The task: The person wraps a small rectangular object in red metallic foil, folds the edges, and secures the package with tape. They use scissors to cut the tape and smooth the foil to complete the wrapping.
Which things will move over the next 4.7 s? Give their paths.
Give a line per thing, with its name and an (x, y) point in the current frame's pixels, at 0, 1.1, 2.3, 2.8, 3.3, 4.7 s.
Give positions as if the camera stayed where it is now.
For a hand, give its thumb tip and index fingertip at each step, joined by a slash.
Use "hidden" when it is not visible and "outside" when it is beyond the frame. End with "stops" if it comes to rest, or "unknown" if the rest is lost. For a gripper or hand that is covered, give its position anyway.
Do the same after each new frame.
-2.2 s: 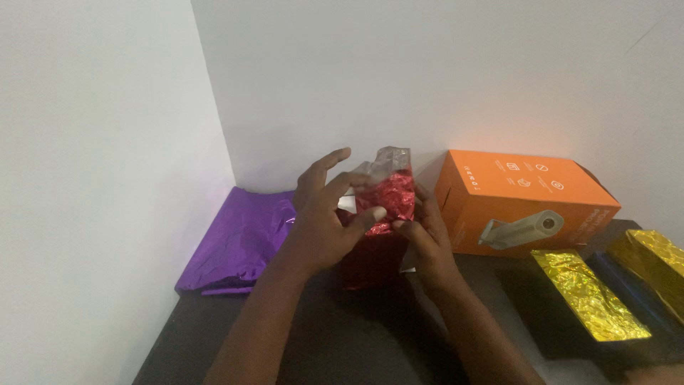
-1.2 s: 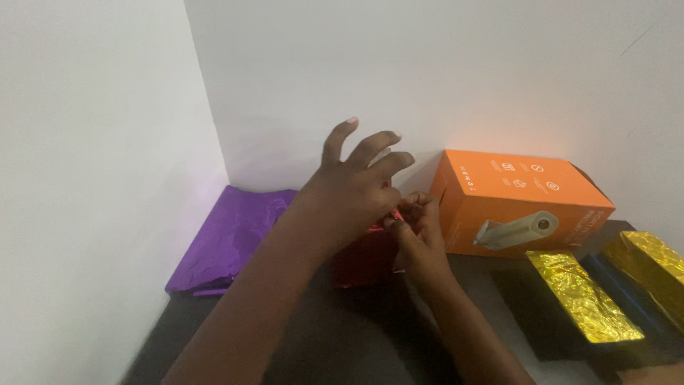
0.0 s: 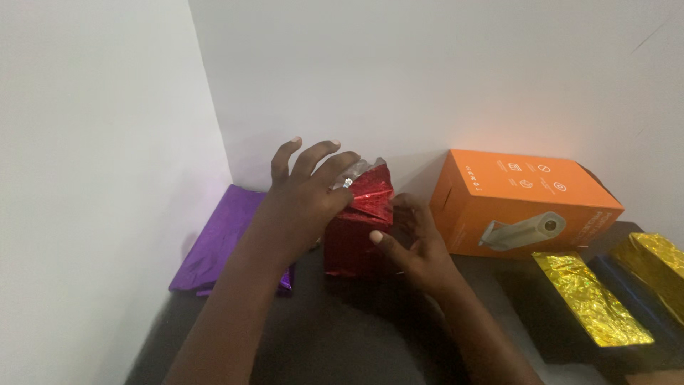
left hand: (339, 201)/(338, 207) (364, 239)/(326, 170) (376, 250)/(327, 166) (363, 236)/(329, 167) (352, 164)/(358, 154) (335, 203)/(335, 152)
right hand: (375, 237)/(387, 204) (390, 237)/(384, 217) (380, 232)/(385, 212) (375, 236)/(378, 213) stops

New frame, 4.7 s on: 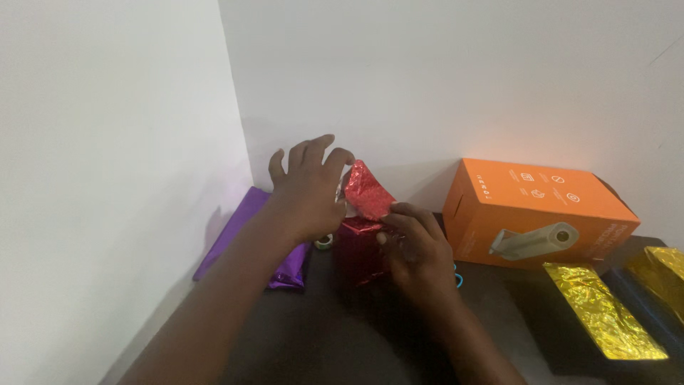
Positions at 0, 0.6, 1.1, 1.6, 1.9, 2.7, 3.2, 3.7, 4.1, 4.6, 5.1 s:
left hand: (348, 206)/(349, 158) (345, 216)/(341, 214) (352, 224)/(369, 224) (367, 242)/(372, 236) (379, 216)/(359, 190) (376, 209)/(388, 179) (374, 237)/(389, 187) (362, 231)/(397, 188) (338, 187)/(338, 157) (355, 191)/(350, 169) (340, 172)/(346, 158)
right hand: (382, 236)/(386, 218) (382, 237)/(387, 220) (383, 238)/(386, 221) (384, 239)/(381, 216) (376, 239)/(377, 217) (377, 237)/(379, 220) (386, 239)/(383, 218) (377, 249)/(387, 216) (373, 246)/(381, 223) stops

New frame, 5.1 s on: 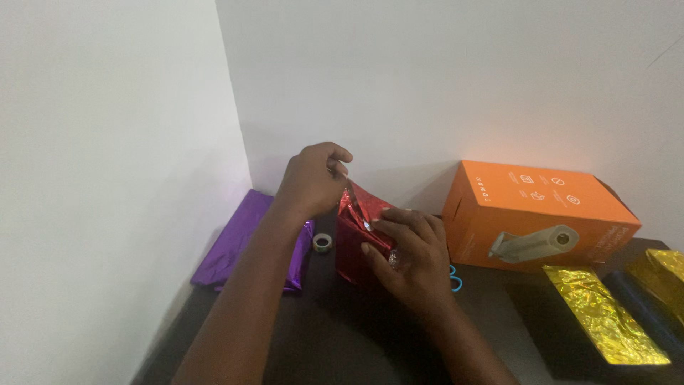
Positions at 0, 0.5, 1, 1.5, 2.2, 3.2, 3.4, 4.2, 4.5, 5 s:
red foil-wrapped box: (367, 238) (368, 238) (373, 238) (380, 237) (383, 237) (377, 239) (378, 240) (378, 237) (373, 231) (350, 216)
left hand: (339, 175)/(344, 160) (363, 198)/(352, 197) (369, 211)/(370, 213) (372, 230)/(381, 209) (392, 250)/(385, 210) (382, 249)/(384, 212) (383, 246)/(383, 211) (382, 247)/(383, 211) (374, 240)/(369, 206) (342, 204)/(331, 189)
right hand: (367, 248)/(376, 224) (367, 246)/(378, 222) (368, 245)/(379, 221) (371, 244)/(385, 220) (372, 249)/(402, 207) (405, 230)/(390, 208) (405, 230)/(391, 209) (401, 232)/(388, 211) (428, 214)/(417, 207) (422, 218)/(422, 220)

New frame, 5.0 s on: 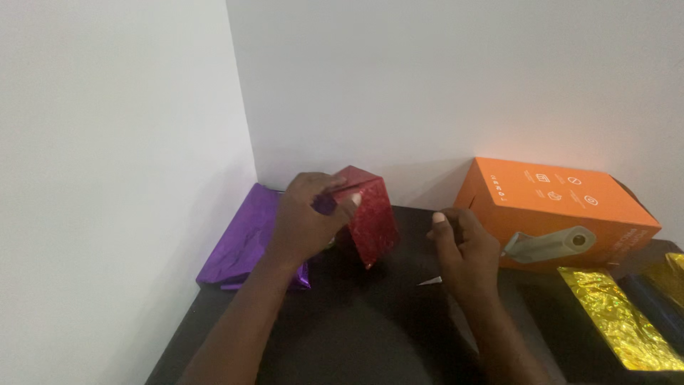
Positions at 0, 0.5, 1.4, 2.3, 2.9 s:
red foil-wrapped box: (363, 214) (332, 179) (400, 231) (401, 246) (406, 250)
small roll of clear tape: (330, 242) (326, 240) (452, 198) (427, 190) (427, 189)
left hand: (356, 201)/(343, 185) (312, 165)/(292, 152) (402, 249)/(391, 210) (411, 265)/(399, 227) (415, 269)/(401, 231)
right hand: (437, 218)/(437, 219) (341, 277)/(334, 241) (454, 214)/(450, 192) (412, 230)/(421, 192) (411, 230)/(423, 190)

